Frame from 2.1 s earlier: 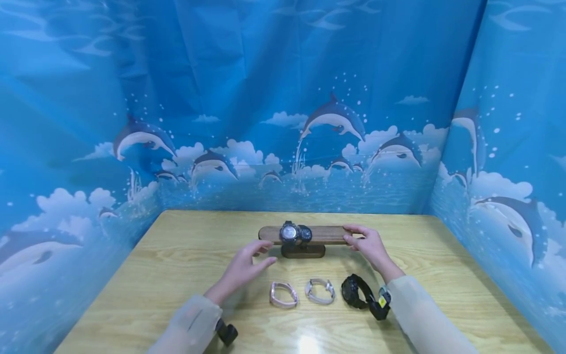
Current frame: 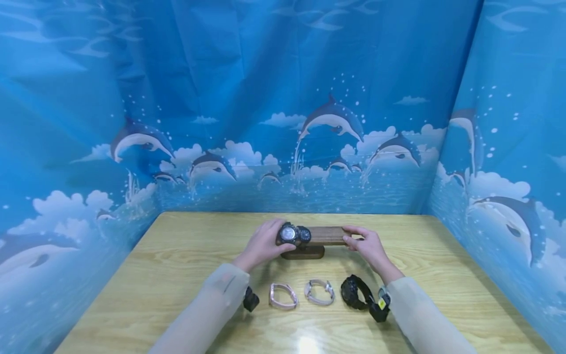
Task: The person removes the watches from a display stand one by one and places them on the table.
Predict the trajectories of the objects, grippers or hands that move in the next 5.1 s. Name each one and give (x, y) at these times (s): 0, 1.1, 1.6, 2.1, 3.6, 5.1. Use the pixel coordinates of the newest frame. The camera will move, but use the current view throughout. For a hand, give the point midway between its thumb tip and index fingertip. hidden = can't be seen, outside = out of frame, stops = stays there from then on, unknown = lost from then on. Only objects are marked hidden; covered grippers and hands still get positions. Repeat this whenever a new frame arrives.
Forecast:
large black sports watch: (287, 234) (285, 234) (282, 233) (276, 234) (265, 234) (256, 238)
left hand: (290, 233) (290, 234) (287, 233) (281, 234) (269, 234) (261, 238)

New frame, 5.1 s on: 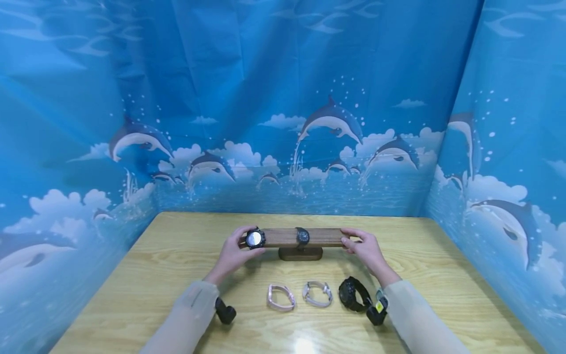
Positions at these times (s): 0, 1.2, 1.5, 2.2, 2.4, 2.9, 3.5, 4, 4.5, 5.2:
large black sports watch: (255, 239) (247, 250) (246, 254) (244, 266) (243, 272) (243, 281) (248, 290) (251, 294) (248, 296) (245, 297)
left hand: (260, 239) (252, 250) (250, 255) (248, 266) (246, 272) (246, 280) (251, 287) (253, 291) (246, 293) (241, 295)

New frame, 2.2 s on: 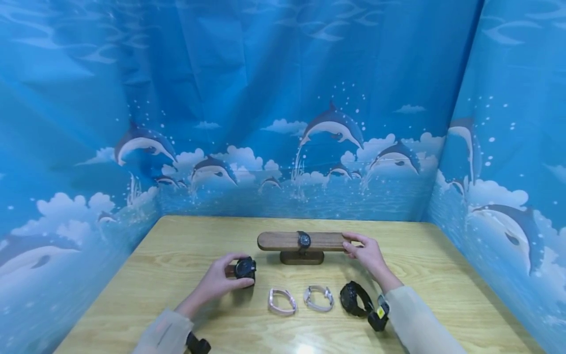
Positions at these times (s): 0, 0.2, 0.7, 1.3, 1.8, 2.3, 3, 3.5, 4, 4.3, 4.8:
large black sports watch: (245, 268) (244, 274) (244, 284) (249, 292) (253, 297) (249, 299) stops
left hand: (249, 269) (248, 274) (247, 283) (252, 290) (254, 294) (247, 296) (242, 298) (242, 299) (242, 293) (243, 288) (244, 277)

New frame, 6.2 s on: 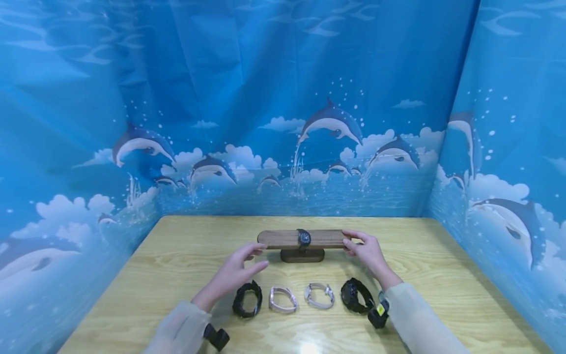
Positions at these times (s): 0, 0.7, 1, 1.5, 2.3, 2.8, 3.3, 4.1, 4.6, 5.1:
left hand: (267, 256) (282, 240) (290, 233) (299, 234) (301, 238) (307, 240) (307, 240) (305, 239) (301, 240) (297, 240)

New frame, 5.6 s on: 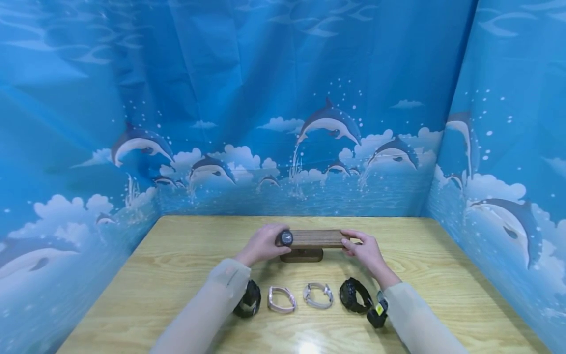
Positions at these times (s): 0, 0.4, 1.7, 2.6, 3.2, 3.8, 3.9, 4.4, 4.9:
small black watch with thin strap: (286, 238) (281, 238) (276, 238) (265, 238) (260, 238) (252, 240) (251, 240) (244, 245) (238, 252)
left hand: (289, 240) (284, 240) (280, 240) (269, 239) (263, 239) (256, 241) (255, 243) (249, 248) (243, 252)

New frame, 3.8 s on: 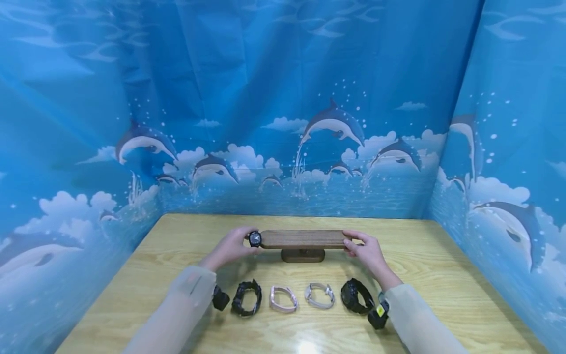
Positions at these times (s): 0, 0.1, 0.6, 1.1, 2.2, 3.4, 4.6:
small black watch with thin strap: (255, 239) (253, 240) (247, 245) (241, 251) (224, 263) (211, 288) (208, 301)
left hand: (259, 240) (257, 242) (251, 247) (246, 251) (230, 263) (216, 285) (202, 297)

